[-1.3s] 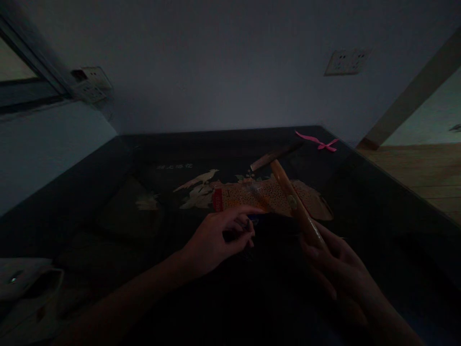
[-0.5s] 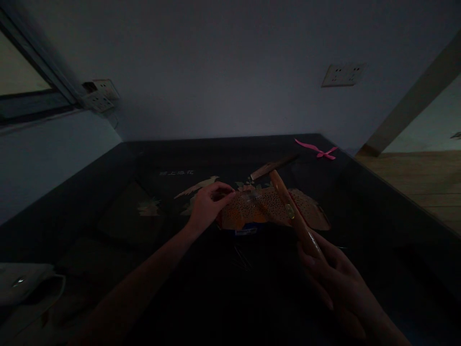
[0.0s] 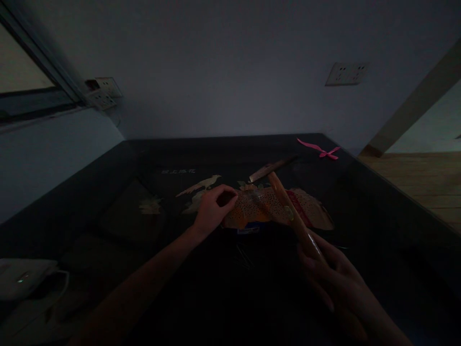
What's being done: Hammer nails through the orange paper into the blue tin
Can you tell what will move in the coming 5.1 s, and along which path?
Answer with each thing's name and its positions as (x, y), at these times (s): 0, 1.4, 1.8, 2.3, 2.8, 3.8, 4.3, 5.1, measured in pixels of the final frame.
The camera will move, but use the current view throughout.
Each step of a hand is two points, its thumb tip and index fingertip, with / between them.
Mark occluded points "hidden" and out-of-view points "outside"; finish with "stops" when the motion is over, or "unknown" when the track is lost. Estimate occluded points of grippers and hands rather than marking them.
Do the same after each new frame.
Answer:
wooden-handled hammer: (301, 226) (301, 229) (299, 231) (298, 226) (292, 234) (296, 232) (294, 234) (294, 236)
right hand: (300, 253)/(291, 229) (313, 268)/(305, 232) (310, 273)/(300, 232) (306, 272)/(295, 232) (305, 269)/(291, 231) (306, 275)/(292, 232) (307, 274)/(293, 236) (304, 277)/(291, 237)

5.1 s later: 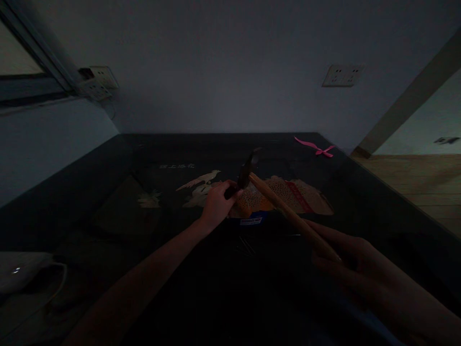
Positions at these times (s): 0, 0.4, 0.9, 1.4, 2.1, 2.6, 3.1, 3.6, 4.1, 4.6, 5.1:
wooden-handled hammer: (298, 221) (301, 220) (301, 219) (295, 224) (309, 212) (310, 210) (311, 210) (311, 211) (311, 210) (305, 212) (310, 210)
thin metal nail: (249, 245) (249, 245) (249, 245) (249, 245) (249, 245) (249, 245) (249, 224) (249, 203) (248, 181) (245, 187) (243, 187)
left hand: (239, 192)/(239, 190) (239, 192)/(240, 190) (238, 192)/(240, 190) (238, 193)/(238, 191) (241, 192)/(241, 185) (246, 201)/(246, 198) (245, 253)/(248, 254) (250, 254)/(253, 256) (245, 182)/(245, 181) (244, 187)/(243, 186) (242, 189)/(243, 187)
right hand: (309, 256)/(294, 223) (310, 255)/(296, 223) (311, 253)/(298, 223) (309, 250)/(293, 221) (308, 232)/(298, 212) (311, 232)/(301, 213) (310, 233)/(299, 212) (309, 232)/(300, 214) (310, 231)/(302, 215) (306, 233)/(296, 215) (311, 237)/(302, 212)

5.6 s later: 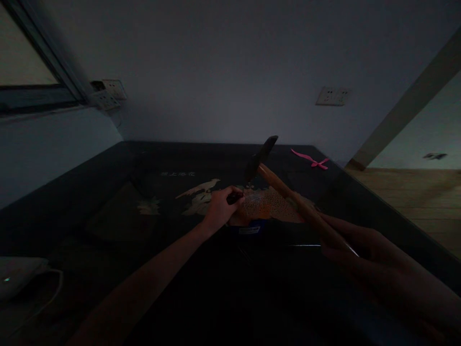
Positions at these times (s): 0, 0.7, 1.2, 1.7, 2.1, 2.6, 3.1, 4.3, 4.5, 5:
wooden-handled hammer: (307, 221) (308, 224) (307, 219) (300, 226) (298, 226) (306, 219) (307, 221) (300, 227) (305, 224) (300, 227)

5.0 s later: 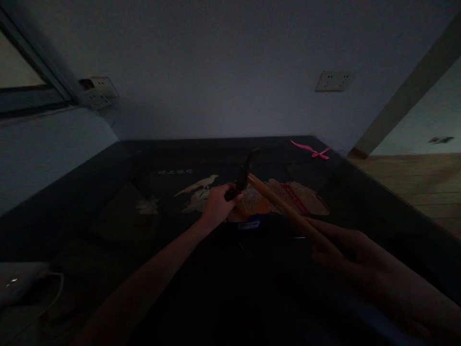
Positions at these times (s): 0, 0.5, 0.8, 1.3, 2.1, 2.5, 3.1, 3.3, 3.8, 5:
wooden-handled hammer: (298, 221) (298, 223) (309, 214) (315, 212) (313, 215) (314, 216) (306, 217) (304, 217) (302, 220) (306, 214)
thin metal nail: hidden hidden hidden (251, 249) hidden hidden (247, 184) (246, 187) (245, 191) (245, 191)
left hand: (240, 195)/(240, 193) (240, 196)/(240, 192) (239, 195)/(241, 194) (240, 195)/(241, 183) (246, 255)/(248, 259) (248, 259)/(250, 262) (243, 186)/(243, 187) (243, 188)/(243, 188) (243, 192)/(243, 191) (242, 194)/(242, 191)
right hand: (315, 251)/(299, 221) (312, 251)/(296, 222) (313, 239)/(303, 216) (316, 234)/(305, 217) (312, 236)/(302, 217) (310, 232)/(302, 217) (306, 234)/(297, 219) (303, 234)/(295, 218) (300, 236)/(293, 218) (320, 246)/(308, 217)

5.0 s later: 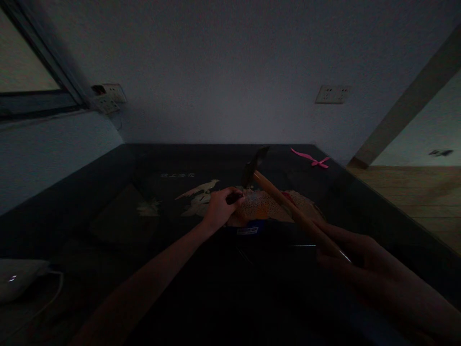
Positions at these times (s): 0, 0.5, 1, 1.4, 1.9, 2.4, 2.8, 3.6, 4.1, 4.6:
wooden-handled hammer: (303, 221) (297, 227) (307, 222) (306, 223) (302, 225) (298, 229) (299, 229) (301, 227) (304, 223) (304, 223)
right hand: (316, 252)/(306, 224) (315, 255)/(304, 227) (317, 254)/(306, 225) (316, 256)/(304, 226) (314, 257)/(300, 225) (314, 263)/(298, 230) (312, 261)/(298, 230) (310, 259)/(297, 228) (310, 248)/(300, 225) (306, 242)/(299, 224)

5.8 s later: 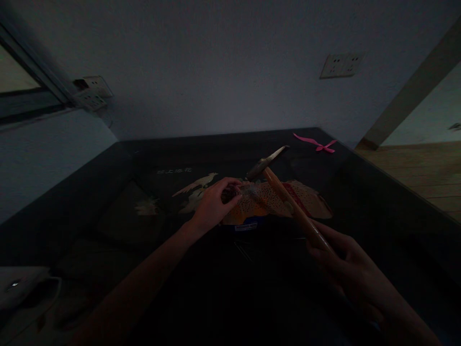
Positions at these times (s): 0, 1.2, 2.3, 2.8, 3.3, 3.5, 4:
thin metal nail: (241, 251) hidden hidden (283, 286) (277, 276) (269, 265) (265, 248)
left hand: (239, 195)/(240, 186) (229, 250)/(233, 250) (254, 265)/(254, 265) (270, 278)/(268, 274) (271, 266)/(269, 264) (270, 261)/(271, 253) (268, 254)/(271, 233)

